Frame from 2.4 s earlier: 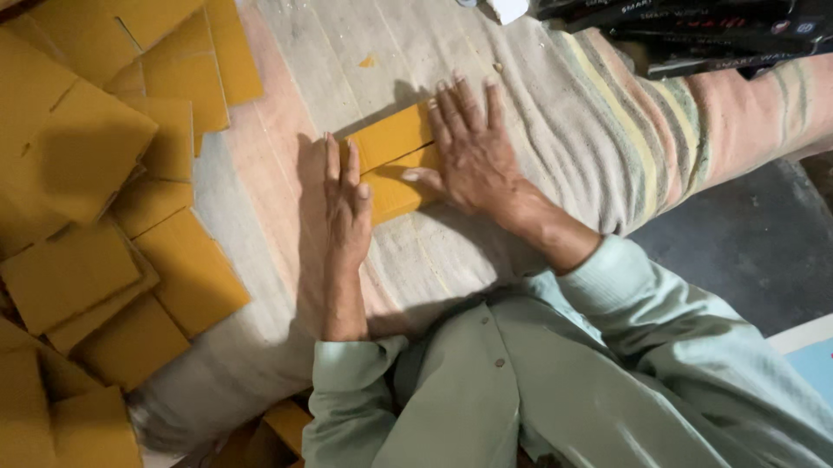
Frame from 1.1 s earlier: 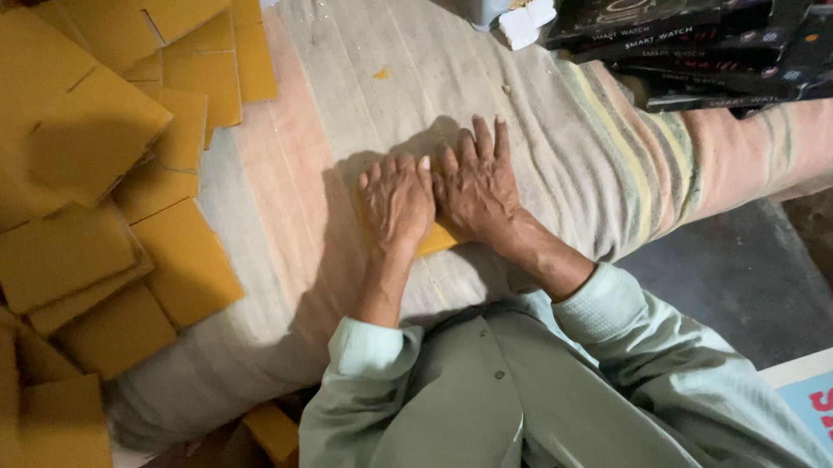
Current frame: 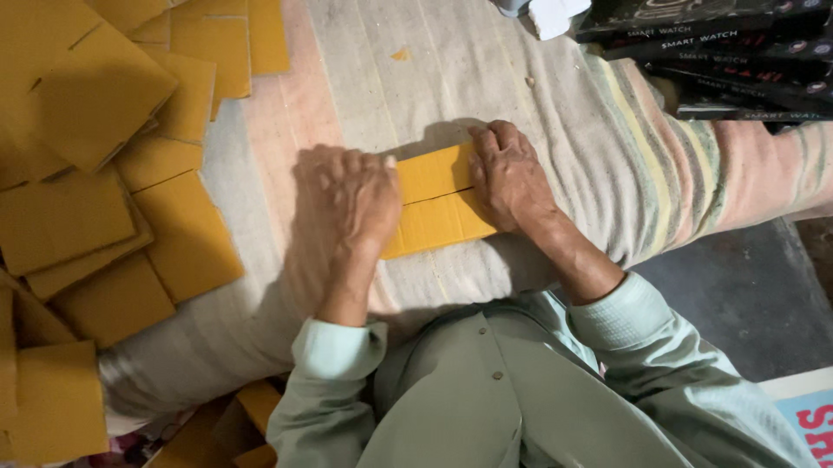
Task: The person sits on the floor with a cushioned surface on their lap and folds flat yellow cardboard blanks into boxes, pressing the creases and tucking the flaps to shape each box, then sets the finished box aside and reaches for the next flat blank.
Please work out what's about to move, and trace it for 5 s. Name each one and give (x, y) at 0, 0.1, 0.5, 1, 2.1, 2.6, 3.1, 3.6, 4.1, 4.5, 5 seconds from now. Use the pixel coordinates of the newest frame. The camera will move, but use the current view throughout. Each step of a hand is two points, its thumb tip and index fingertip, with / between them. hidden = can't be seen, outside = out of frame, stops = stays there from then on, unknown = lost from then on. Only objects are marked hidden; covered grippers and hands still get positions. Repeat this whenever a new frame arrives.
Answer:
left hand: (391, 162)/(379, 165) (427, 152)/(414, 154) (426, 157)/(413, 154) (401, 161)/(398, 156) (405, 169)/(405, 157) (417, 167)/(410, 167) (445, 195)/(430, 159) (434, 267)/(411, 190) (438, 269)/(424, 189) (453, 264)/(429, 190) (434, 212)/(409, 167)
right hand: (474, 163)/(474, 131) (477, 163)/(477, 129) (481, 167)/(479, 130) (396, 172)/(406, 158) (428, 166)/(436, 147) (453, 155)/(466, 144) (464, 155)/(474, 142) (458, 264)/(445, 173) (444, 263)/(438, 178) (460, 253)/(443, 181) (443, 217)/(455, 155)

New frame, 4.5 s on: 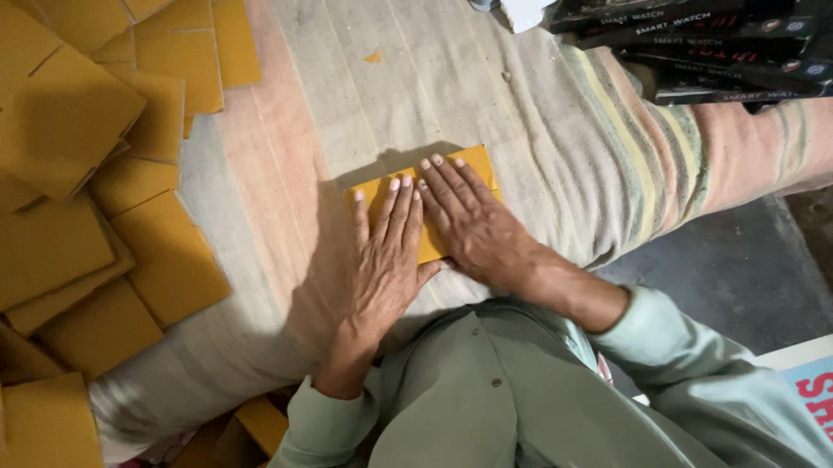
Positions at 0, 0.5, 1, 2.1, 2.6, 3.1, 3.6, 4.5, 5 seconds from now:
left hand: (442, 266)/(411, 193) (419, 214)/(390, 170) (397, 196)/(363, 159) (406, 189)/(369, 155) (398, 201)/(361, 166) (394, 213)/(371, 171) (401, 162)/(392, 161) (405, 175)/(394, 177) (402, 164)/(386, 180)
right hand: (448, 253)/(426, 181) (428, 219)/(436, 154) (422, 183)/(434, 127) (412, 177)/(421, 114) (427, 184)/(438, 118) (437, 191)/(440, 133) (390, 175)/(406, 163) (408, 182)/(423, 169) (413, 169)/(442, 161)

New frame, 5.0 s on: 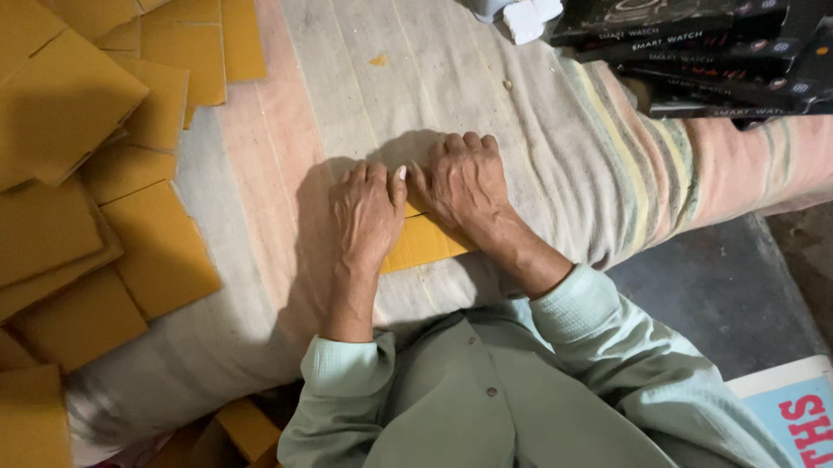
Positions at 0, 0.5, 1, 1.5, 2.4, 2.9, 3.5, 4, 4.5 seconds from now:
yellow cardboard box: (419, 217) (417, 211) (417, 211) (422, 212) (419, 209) (418, 210) (421, 212) (420, 249) (252, 260)
left hand: (402, 165)/(385, 182) (396, 155)/(383, 166) (403, 194)/(375, 150) (436, 272)/(397, 197) (424, 266)/(394, 201) (379, 224)/(367, 187) (382, 208)/(337, 182) (329, 218)/(329, 183) (310, 210)/(318, 190)
right hand: (413, 171)/(442, 165) (400, 167)/(430, 157) (426, 180)/(443, 125) (448, 263)/(436, 176) (451, 261)/(439, 178) (450, 216)/(451, 177) (461, 196)/(468, 154) (471, 219)/(484, 166) (337, 279)/(317, 234)

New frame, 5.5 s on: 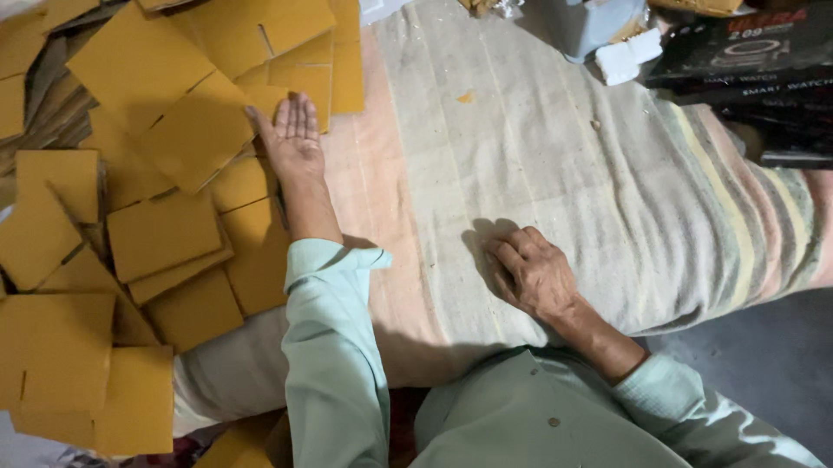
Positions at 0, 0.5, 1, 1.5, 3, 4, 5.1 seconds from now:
yellow cardboard box: (255, 120) (281, 119) (482, 199) (485, 183) (497, 191) (498, 197) (495, 202)
left hand: (218, 76)/(279, 64) (344, 156)/(364, 156) (398, 270)/(388, 261) (375, 221)/(380, 200) (448, 246)/(399, 158) (446, 209)/(448, 175) (432, 227)/(418, 177)
right hand: (487, 257)/(481, 240) (504, 248)/(515, 210) (604, 205)/(645, 165) (606, 150)/(586, 141) (556, 229)/(587, 144) (539, 269)/(545, 226) (542, 200)/(592, 128)

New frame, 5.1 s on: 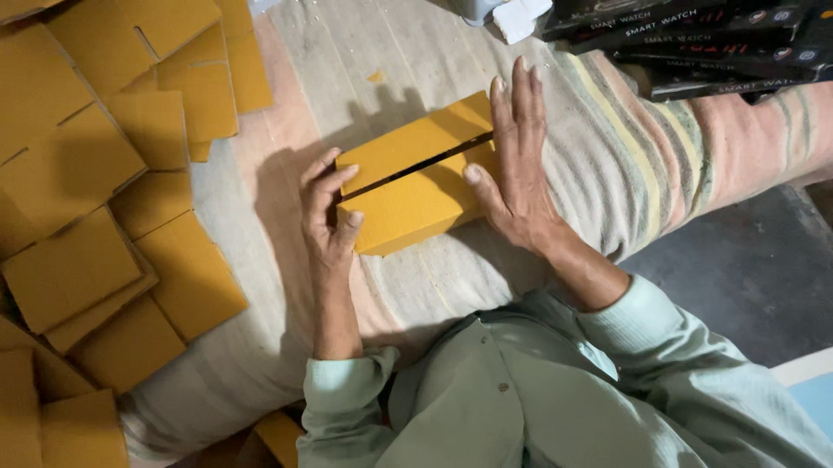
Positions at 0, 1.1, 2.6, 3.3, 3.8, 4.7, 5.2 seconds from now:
yellow cardboard box: (419, 175) (414, 174) (398, 187) (410, 186) (416, 187) (412, 186) (422, 180)
left hand: (362, 211)/(341, 164) (328, 193)/(328, 147) (355, 178)/(326, 147) (372, 137)/(367, 154) (388, 140)/(373, 157) (381, 134)/(371, 151) (373, 165)/(346, 127)
right hand: (462, 166)/(493, 87) (424, 141)/(443, 81) (411, 144)/(414, 98) (430, 135)/(440, 123) (433, 143)/(447, 126) (418, 139)/(439, 125) (440, 137)/(432, 102)

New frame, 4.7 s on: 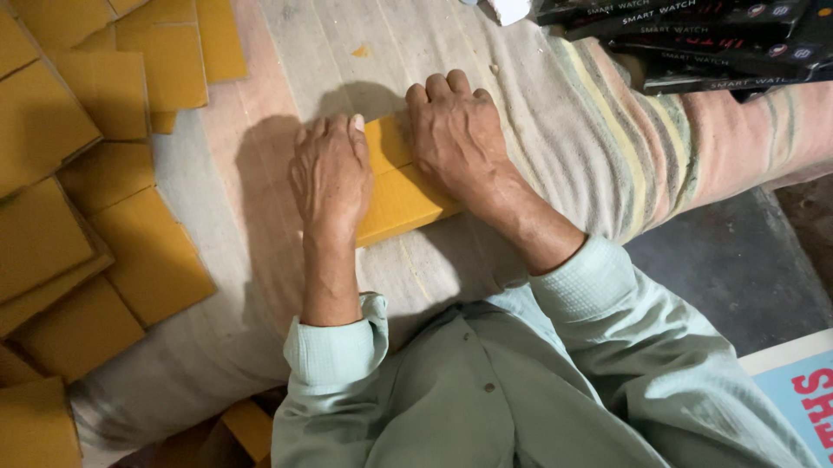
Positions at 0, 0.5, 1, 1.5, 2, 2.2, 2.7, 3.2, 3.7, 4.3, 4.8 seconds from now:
yellow cardboard box: (393, 173) (404, 167) (413, 181) (411, 183) (412, 179) (418, 177) (415, 177) (411, 179) (416, 175) (415, 180) (415, 184)
left hand: (360, 115)/(349, 133) (350, 148)/(322, 106) (378, 166)/(353, 120) (353, 186)/(321, 139) (354, 185)/(314, 134) (396, 167)/(361, 112) (392, 171)/(364, 116) (385, 178)/(355, 121) (385, 152)/(379, 130) (379, 136)/(365, 139) (393, 143)/(384, 142)
right hand: (401, 122)/(424, 108) (424, 121)/(416, 83) (425, 145)/(439, 87) (452, 152)/(463, 89) (469, 149)/(481, 81) (417, 159)/(423, 95) (423, 157)/(429, 96) (427, 161)/(429, 99) (406, 149)/(413, 121) (440, 113)/(455, 107) (420, 135)/(433, 125)

